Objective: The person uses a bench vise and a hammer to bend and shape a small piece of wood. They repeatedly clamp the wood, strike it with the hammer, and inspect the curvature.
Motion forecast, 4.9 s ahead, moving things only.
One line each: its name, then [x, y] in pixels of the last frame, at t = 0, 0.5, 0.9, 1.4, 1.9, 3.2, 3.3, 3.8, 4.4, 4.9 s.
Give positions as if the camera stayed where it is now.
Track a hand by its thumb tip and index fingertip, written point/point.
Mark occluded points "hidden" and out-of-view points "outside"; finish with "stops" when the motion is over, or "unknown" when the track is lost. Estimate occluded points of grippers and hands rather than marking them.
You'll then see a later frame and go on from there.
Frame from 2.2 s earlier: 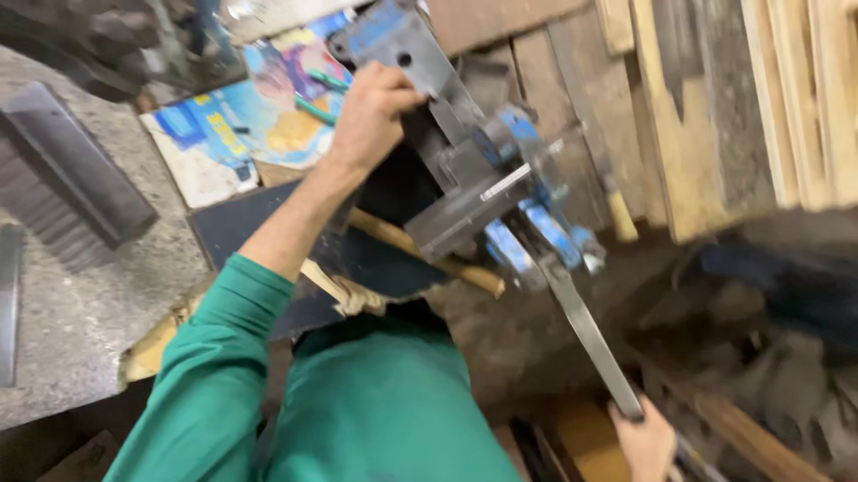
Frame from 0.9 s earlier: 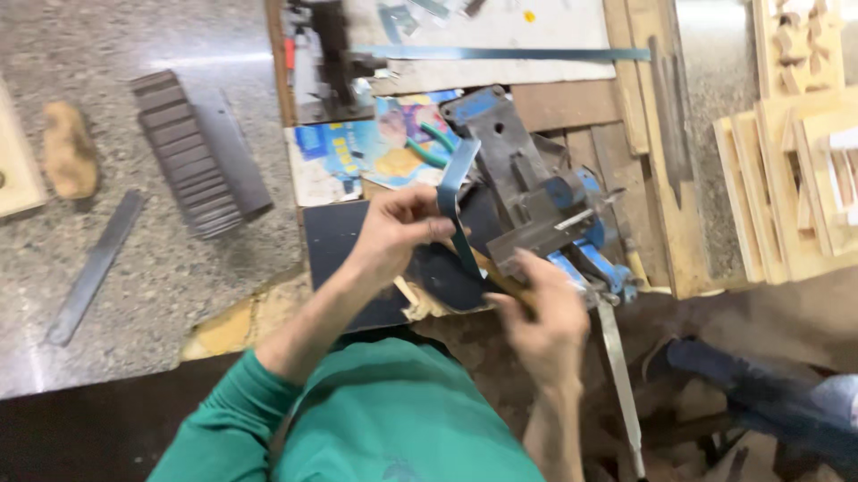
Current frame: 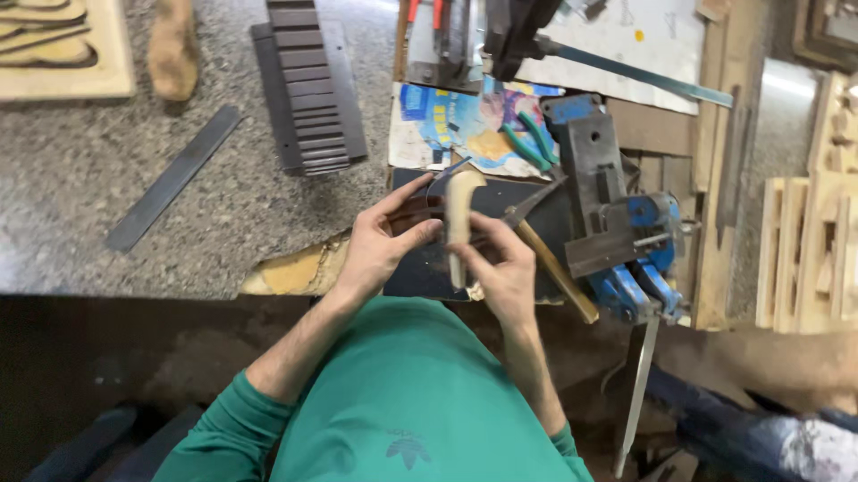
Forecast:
bent blue steel strip: [437, 195] [457, 214] [468, 218] [477, 198] [591, 181] [583, 161] [581, 161] [572, 163] [630, 170] [485, 210]
hook-shaped wooden template: [459, 221] [462, 243] [477, 239] [473, 241] [474, 249] [474, 249] [474, 249] [474, 249] [474, 249] [484, 233]
long steel vise lever: [639, 388] [639, 388] [639, 388] [639, 388] [621, 377] [595, 395] [587, 401] [580, 394] [649, 380] [644, 395]
left hand: [433, 228]/[428, 178] [460, 250]/[459, 194] [471, 251]/[471, 199] [468, 228]/[468, 209] [566, 194]/[579, 180] [551, 158]/[577, 157] [549, 156]/[577, 157] [542, 153]/[570, 161] [579, 171]/[625, 164] [486, 242]/[480, 199]
right hand: [456, 255]/[466, 223] [450, 286]/[470, 244] [469, 275]/[487, 243] [465, 253]/[474, 235] [606, 395]/[639, 395] [613, 450]/[624, 456] [607, 452]/[619, 454] [604, 450]/[615, 449] [635, 387]/[657, 384] [490, 267]/[494, 252]

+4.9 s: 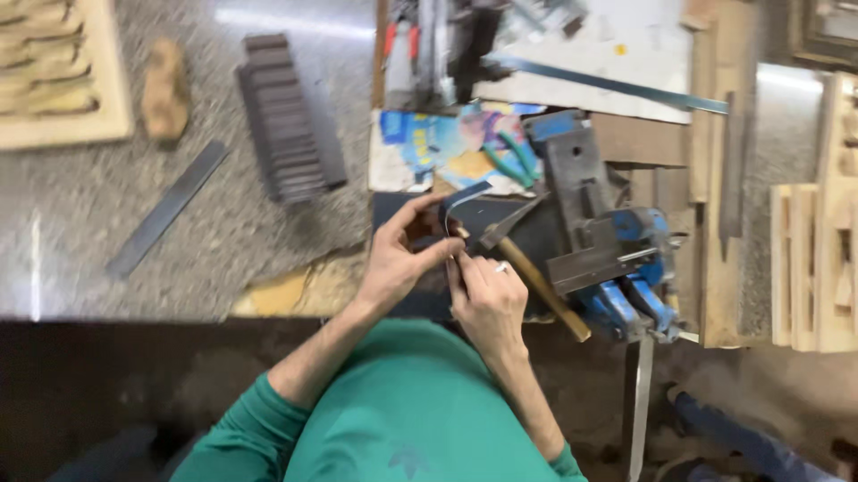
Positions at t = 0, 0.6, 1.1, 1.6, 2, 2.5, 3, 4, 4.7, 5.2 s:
bent blue steel strip: [448, 212] [389, 220] [414, 225] [425, 233] [427, 224] [423, 224] [538, 192] [560, 176] [557, 177] [594, 164]
hook-shaped wooden template: [460, 236] [457, 236] [449, 237] [435, 257] [434, 250] [455, 255] [451, 267] stops
long steel vise lever: [639, 408] [639, 408] [639, 408] [639, 408] [639, 408] [639, 408] [639, 408] [589, 422] [607, 425] [621, 398]
left hand: [449, 243]/[444, 201] [379, 223]/[387, 198] [392, 226]/[406, 198] [408, 250]/[425, 217] [414, 245]/[423, 210] [424, 244]/[426, 220] [515, 211]/[524, 193] [540, 173]/[556, 170] [533, 163]/[558, 170] [554, 152]/[589, 161]
right hand: [455, 267]/[459, 253] [436, 253]/[453, 225] [414, 272]/[439, 245] [411, 292]/[434, 258] [416, 286]/[435, 250] [438, 275]/[452, 248] [600, 360]/[633, 356] [606, 472]/[621, 477] [613, 469]/[634, 466] [622, 433]/[640, 429]

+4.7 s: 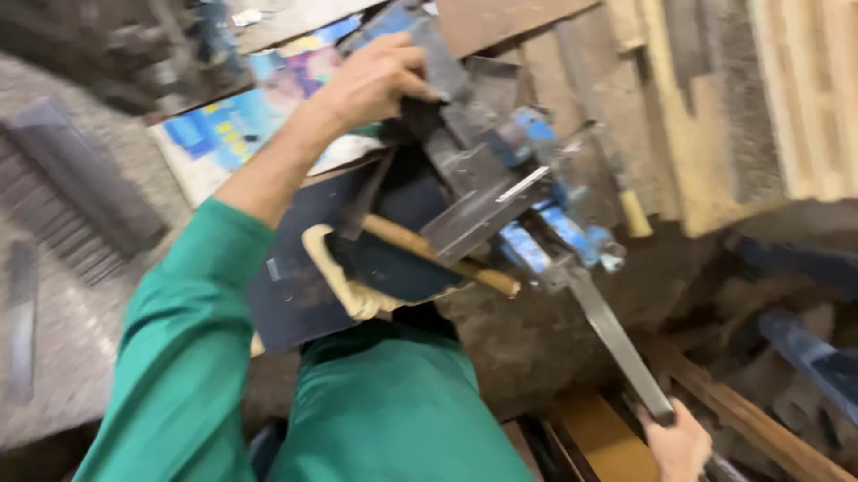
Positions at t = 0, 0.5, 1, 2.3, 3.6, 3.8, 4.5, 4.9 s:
bent blue steel strip: [444, 100] [441, 88] [89, 302] [63, 413] [186, 323] [322, 330] [565, 334] [567, 335]
hook-shaped wooden template: [330, 268] [330, 268] [310, 270] [77, 459] [297, 285] stops
wooden-handled hammer: [416, 246] [416, 246] [416, 246] [416, 246] [382, 285] [477, 380] [612, 427] [601, 397]
long steel vise lever: [619, 345] [607, 336] [604, 361] stops
left hand: [407, 91]/[440, 91] [384, 89]/[427, 89] [84, 328]/[91, 270] [65, 445]/[68, 392] [177, 320]/[188, 287] [322, 340]/[333, 317] [566, 339]/[561, 324] [573, 335]/[565, 321]
right hand: [628, 393]/[654, 384] [611, 378]/[635, 367] [308, 297]/[324, 270] [105, 473]/[95, 447] [378, 305]/[394, 272] [460, 386]/[485, 348] [591, 427]/[643, 412] [582, 392]/[628, 374]

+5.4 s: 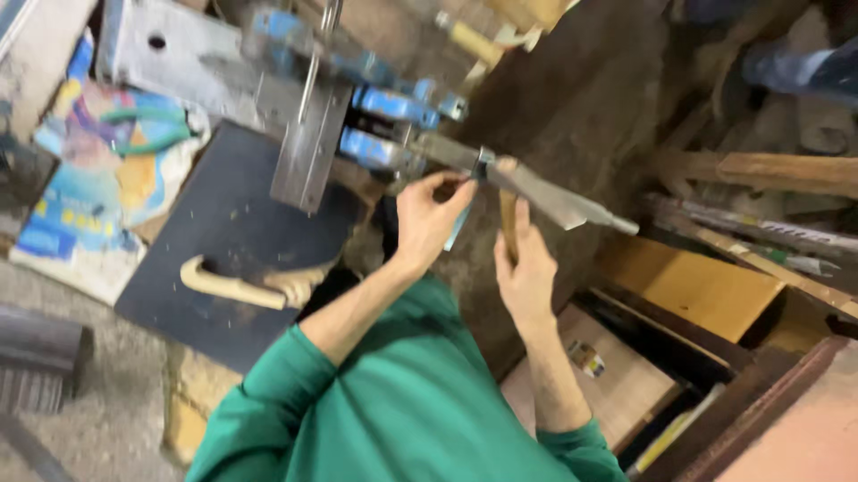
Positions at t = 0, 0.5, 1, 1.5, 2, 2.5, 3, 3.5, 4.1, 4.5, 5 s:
bent blue steel strip: [471, 191] [306, 205] [82, 374] [92, 372] [109, 369] [113, 368] [115, 367] [112, 368] [104, 371] [104, 367] [85, 383]
wooden-handled hammer: [509, 225] [429, 277] [294, 228] stops
left hand: [471, 188]/[464, 181] [304, 223]/[297, 213] [90, 383]/[81, 380] [93, 381]/[91, 374] [108, 378]/[106, 372] [110, 374]/[110, 367] [109, 372]/[109, 365] [110, 375]/[108, 368] [100, 378]/[100, 369] [102, 374]/[101, 366] [74, 391]/[71, 370]
right hand: [511, 237]/[538, 202] [428, 309]/[419, 266] [312, 315]/[324, 309] [318, 332]/[338, 325] [317, 326]/[342, 321] [334, 323]/[350, 310] [338, 325]/[347, 319] [345, 317]/[349, 318] [338, 323]/[348, 321] [313, 322]/[309, 305] [272, 311]/[270, 287]

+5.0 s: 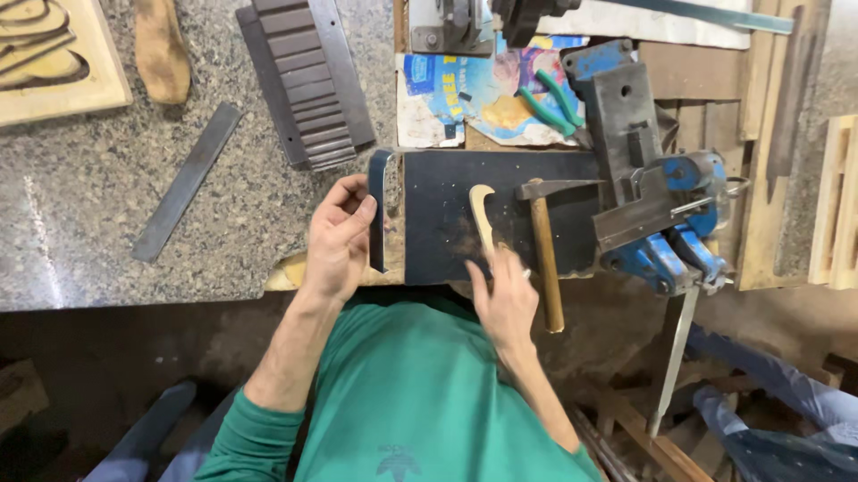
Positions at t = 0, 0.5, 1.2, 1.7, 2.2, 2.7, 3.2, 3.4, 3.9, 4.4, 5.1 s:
bent blue steel strip: [377, 201] [447, 197] [493, 222] [478, 200] [481, 206] [478, 207] [491, 207] [493, 202] [551, 170] [630, 129] [614, 120]
hook-shaped wooden template: [481, 221] [478, 206] [495, 253] [482, 235] [486, 239] [491, 236] [507, 224] [506, 214] [501, 234] stops
long steel vise lever: [673, 359] [673, 359] [673, 359] [673, 359] [673, 359] [673, 359] [673, 359] [673, 359] [673, 359] [627, 365] [612, 357]
left hand: [371, 200]/[372, 181] [439, 213]/[441, 171] [480, 256]/[491, 208] [479, 240]/[479, 174] [484, 247]/[482, 184] [481, 250]/[480, 206] [488, 257]/[490, 223] [493, 245]/[492, 213] [540, 204]/[543, 177] [609, 137]/[637, 123] [596, 127]/[612, 118]
right hand: [469, 272]/[483, 256] [467, 252]/[492, 221] [480, 288]/[507, 255] [469, 300]/[497, 236] [477, 293]/[499, 247] [485, 280]/[505, 242] [489, 272]/[512, 230] [492, 268]/[510, 227] [572, 270]/[594, 252] [637, 420]/[650, 425] [630, 412]/[641, 412]

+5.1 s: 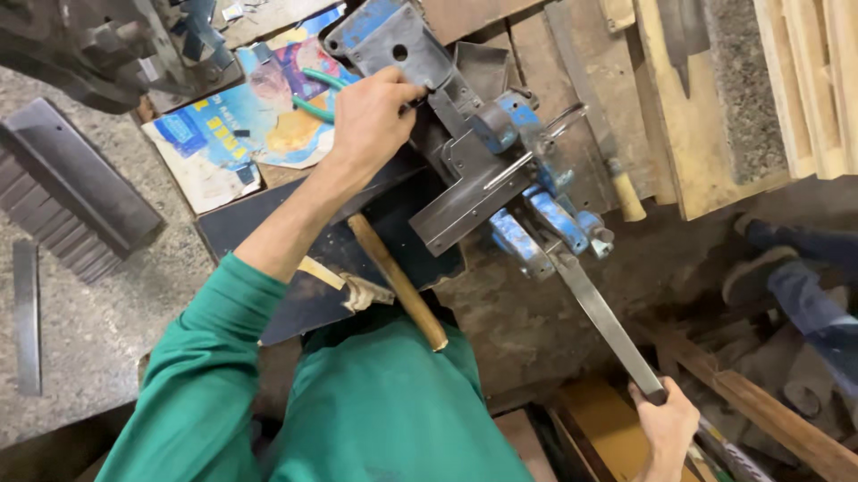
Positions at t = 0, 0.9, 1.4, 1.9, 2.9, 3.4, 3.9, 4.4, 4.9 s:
bent blue steel strip: [432, 91] [289, 236] [107, 327] [88, 346] [80, 374] [119, 344] [129, 313] [147, 321] [200, 294]
hook-shaped wooden template: [320, 272] [320, 272] [282, 267] [139, 334] [164, 383] [174, 380] [174, 341] [201, 341] [238, 320]
long steel vise lever: [606, 324] [609, 361] stops
left hand: [414, 109]/[427, 91] [277, 228]/[290, 196] [86, 337]/[94, 285] [70, 369]/[84, 306] [80, 419]/[91, 353] [133, 393]/[100, 332] [143, 370]/[125, 301] [167, 379]/[143, 308] [185, 334]/[188, 280]
right hand: [632, 388]/[649, 384] [466, 322]/[470, 311] [267, 300]/[263, 255] [122, 383]/[115, 341] [166, 426]/[139, 408] [175, 415]/[146, 398] [181, 398]/[157, 357] [217, 402]/[188, 361] [239, 383]/[228, 341]

